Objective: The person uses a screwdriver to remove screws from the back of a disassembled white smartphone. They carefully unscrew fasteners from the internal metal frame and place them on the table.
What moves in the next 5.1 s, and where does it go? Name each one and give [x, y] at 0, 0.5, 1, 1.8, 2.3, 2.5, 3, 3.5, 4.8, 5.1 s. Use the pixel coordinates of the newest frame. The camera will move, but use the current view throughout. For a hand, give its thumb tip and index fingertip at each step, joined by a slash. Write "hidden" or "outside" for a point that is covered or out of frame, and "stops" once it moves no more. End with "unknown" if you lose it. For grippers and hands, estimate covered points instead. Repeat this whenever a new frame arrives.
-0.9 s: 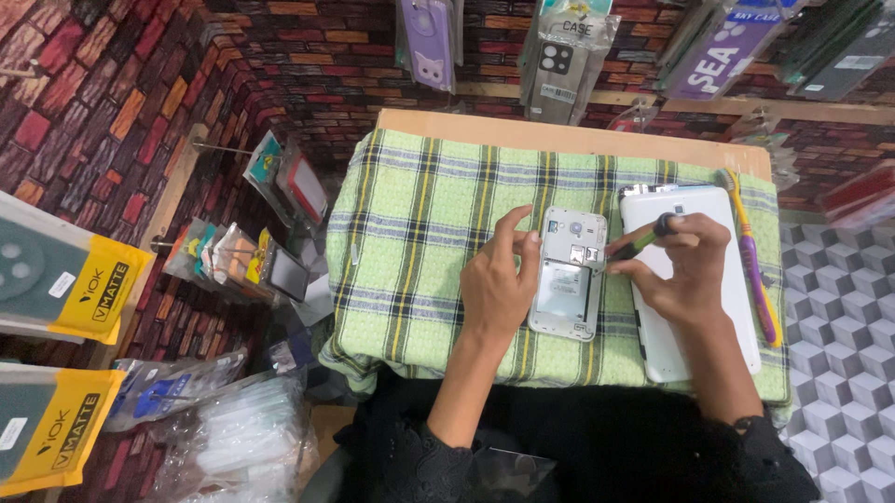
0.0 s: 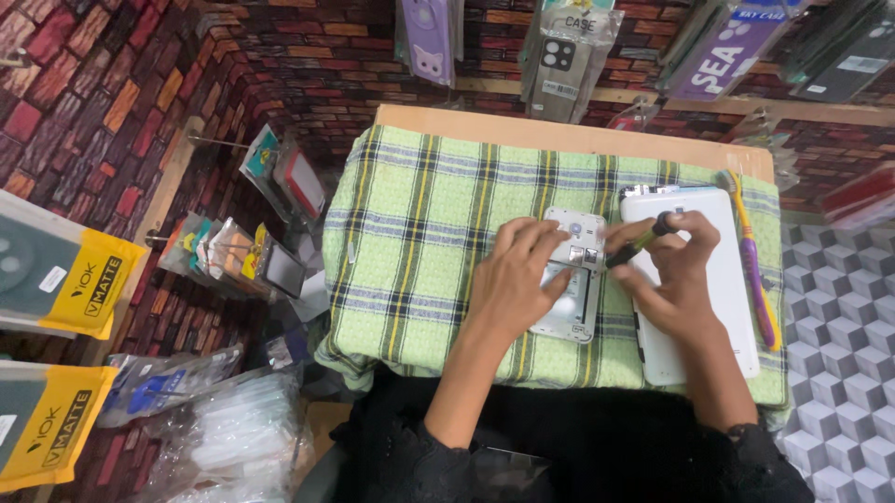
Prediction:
black and green screwdriver: [640, 242] [633, 258] [666, 235] [644, 239] [645, 242] [644, 241] [641, 240] [644, 237] [654, 240] [653, 240]
left hand: [568, 272]/[560, 237] [566, 271]/[562, 242] [561, 257]/[553, 235] stops
right hand: [613, 265]/[663, 223] [607, 280]/[651, 240] [630, 250]/[703, 216] [632, 251]/[677, 217] [640, 257]/[685, 223] [635, 252]/[683, 220] [629, 257]/[680, 224] [627, 251]/[676, 215] [628, 250]/[686, 220] [627, 250]/[685, 223]

